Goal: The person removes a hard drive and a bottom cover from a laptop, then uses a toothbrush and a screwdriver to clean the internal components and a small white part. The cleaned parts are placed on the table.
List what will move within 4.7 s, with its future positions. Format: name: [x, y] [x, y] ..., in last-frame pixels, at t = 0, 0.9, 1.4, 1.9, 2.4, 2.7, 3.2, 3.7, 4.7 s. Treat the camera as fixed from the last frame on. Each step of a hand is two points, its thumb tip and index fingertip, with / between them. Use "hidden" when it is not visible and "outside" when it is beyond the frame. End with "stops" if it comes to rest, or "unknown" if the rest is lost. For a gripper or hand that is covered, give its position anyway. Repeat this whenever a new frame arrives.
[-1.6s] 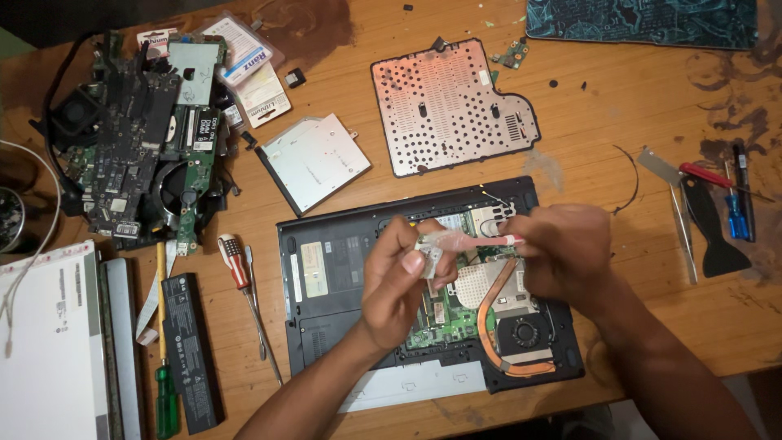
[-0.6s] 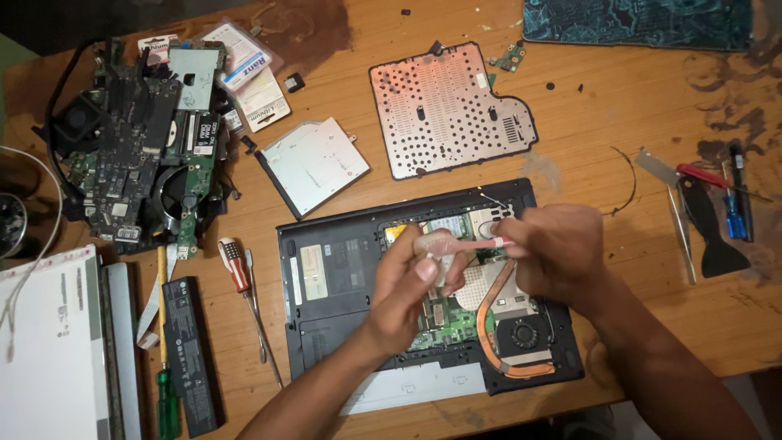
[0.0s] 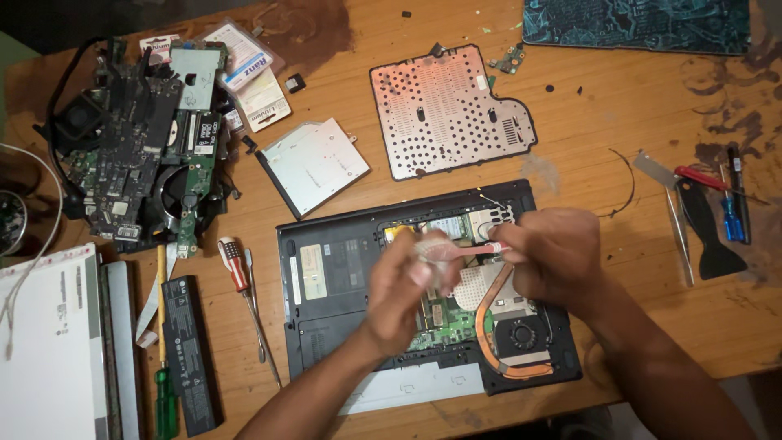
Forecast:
pink and white toothbrush: [486, 249] [484, 241] [485, 246] [487, 246] [483, 240] [483, 242] [484, 241] [490, 246] [484, 233]
small white circuit card: [431, 266] [409, 255] [419, 259] [443, 272] [409, 254] [414, 248] [411, 253] [443, 268] [414, 244]
left hand: [425, 266]/[438, 271] [402, 254]/[404, 264] [407, 260]/[415, 270] [438, 266]/[456, 268] [401, 252]/[408, 263] [404, 251]/[412, 261] [401, 254]/[414, 265] [436, 263]/[463, 260] [409, 241]/[416, 223]

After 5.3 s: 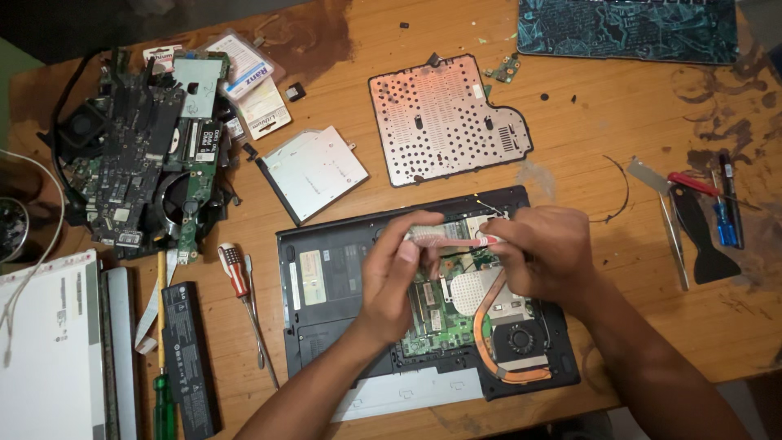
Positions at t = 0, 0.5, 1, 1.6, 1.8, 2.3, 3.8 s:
small white circuit card: [409, 241] [390, 251] [410, 261] [410, 243] [398, 242] [415, 251] [407, 258]
left hand: [410, 246]/[437, 221] [399, 249]/[413, 231] [441, 263]/[446, 235] [426, 246]/[435, 230] [414, 243]/[425, 230] [431, 245]/[443, 245] [439, 269]/[429, 242]

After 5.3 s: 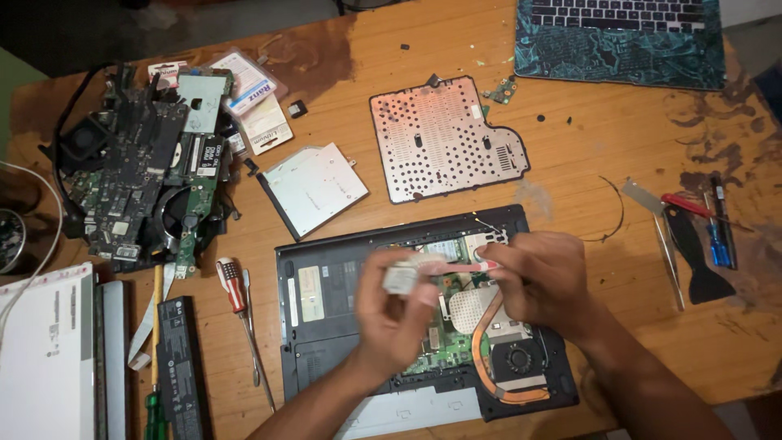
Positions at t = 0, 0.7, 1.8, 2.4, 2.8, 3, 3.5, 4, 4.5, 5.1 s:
pink and white toothbrush: [481, 266] [476, 254] [478, 262] [486, 251] [490, 250] [479, 254] [487, 243] [481, 252] [473, 259] [472, 262]
small white circuit card: [400, 280] [407, 264] [422, 272] [433, 267] [414, 259] [406, 258] [404, 255] [413, 261] stops
left hand: [429, 285]/[422, 260] [419, 264]/[426, 252] [436, 275]/[442, 266] [448, 269]/[455, 262] [430, 263]/[435, 249] [430, 258]/[431, 243] [426, 255]/[424, 237] [434, 260]/[434, 247] [434, 266]/[436, 257] [437, 263]/[430, 249]
right hand: [488, 259]/[485, 251] [484, 253]/[482, 245] [484, 256]/[483, 250] [493, 251]/[492, 240] [495, 249]/[494, 238] [490, 254]/[485, 244] [495, 244]/[491, 237] [489, 252]/[485, 246] [487, 259]/[480, 251] [487, 260]/[480, 253]

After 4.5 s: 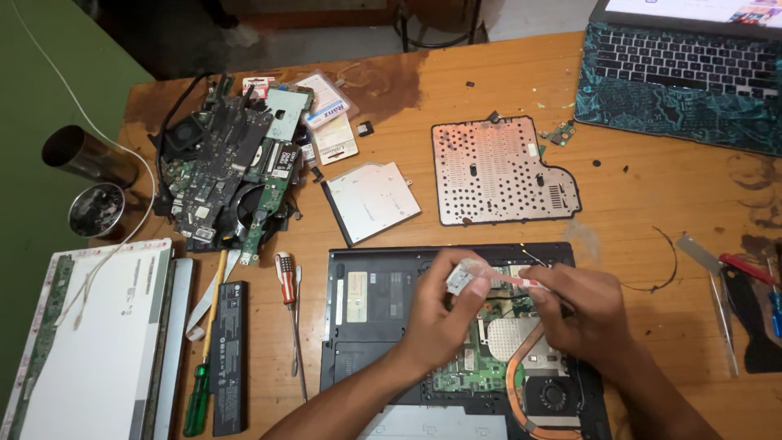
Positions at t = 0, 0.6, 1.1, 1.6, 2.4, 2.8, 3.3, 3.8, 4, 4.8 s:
small white circuit card: [459, 279] [456, 277] [461, 278] [440, 271] [438, 273] [439, 271] [446, 276] [455, 282] [464, 289] [450, 281]
left hand: [482, 281]/[483, 274] [484, 280]/[479, 266] [483, 277]/[483, 269] [455, 266]/[459, 256] [459, 264]/[461, 271] [458, 264]/[462, 274] [454, 268]/[478, 272] [476, 278]/[484, 281] [496, 288]/[491, 287] [498, 291]/[477, 271]
right hand: [533, 283]/[527, 275] [534, 284]/[527, 277] [531, 284]/[528, 275] [535, 279]/[530, 268] [538, 280]/[535, 269] [539, 280]/[534, 271] [532, 287]/[528, 276] [527, 291]/[523, 279] [523, 292]/[520, 283] [521, 295]/[521, 281]

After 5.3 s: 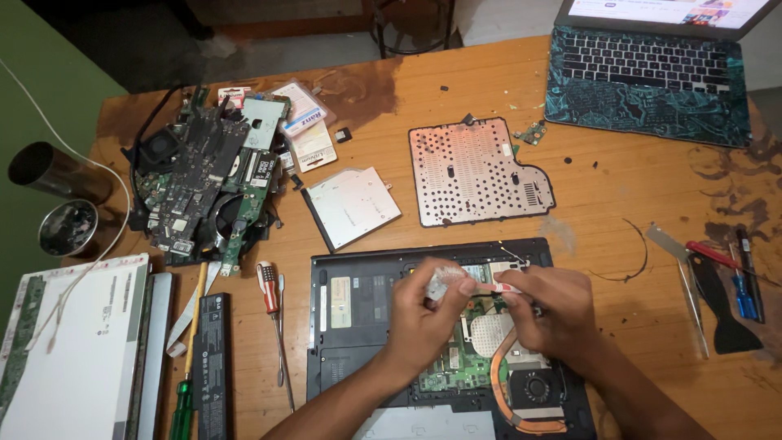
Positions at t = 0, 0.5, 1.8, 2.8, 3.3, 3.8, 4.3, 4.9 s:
pink and white toothbrush: [499, 287] [502, 279] [498, 270] [499, 271] [495, 271] [492, 276] [496, 277] [497, 281]
small white circuit card: [437, 286] [432, 278] [431, 267] [430, 267] [427, 265] [441, 275] [431, 273] [437, 279]
left hand: [470, 283]/[464, 282] [473, 283]/[461, 272] [454, 270]/[455, 254] [460, 272]/[456, 262] [462, 271]/[453, 261] [466, 276]/[471, 267] [455, 272]/[455, 263] [461, 278]/[464, 266]

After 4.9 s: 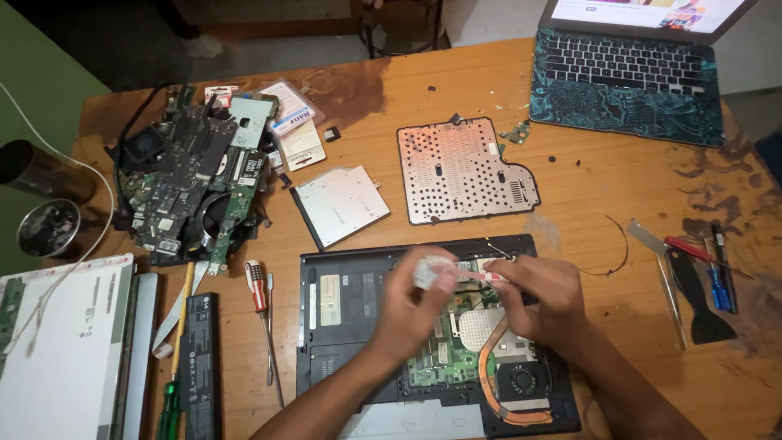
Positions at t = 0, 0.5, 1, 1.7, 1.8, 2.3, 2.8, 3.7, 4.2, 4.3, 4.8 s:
pink and white toothbrush: [486, 276] [484, 274] [497, 254] [613, 290] [631, 299] [649, 309] [662, 308] [650, 288] stops
small white circuit card: [426, 275] [446, 285] [396, 246] [234, 394] [227, 428] [258, 377] hidden hidden hidden hidden hidden
red and white screwdriver: [263, 314] [263, 314] [263, 314] [263, 314] [263, 314] [263, 314] [263, 314] [269, 324] [256, 324] [244, 321] [277, 309]
left hand: [451, 274]/[454, 262] [474, 302]/[471, 277] [397, 247]/[412, 237] [227, 389]/[235, 373] [211, 429]/[219, 403] [245, 379]/[246, 366] [245, 375]/[237, 382] [272, 359]/[257, 361] [257, 355]/[249, 361] [243, 356]/[243, 365] [274, 361]/[282, 353]
right hand: [494, 275]/[492, 265] [493, 276]/[491, 263] [505, 260]/[505, 250] [623, 300]/[629, 288] [641, 312]/[645, 302] [651, 331]/[661, 331] [661, 326]/[671, 321] [677, 336]/[690, 312] [673, 329]/[712, 309] [672, 330]/[709, 310] [625, 339]/[610, 322]

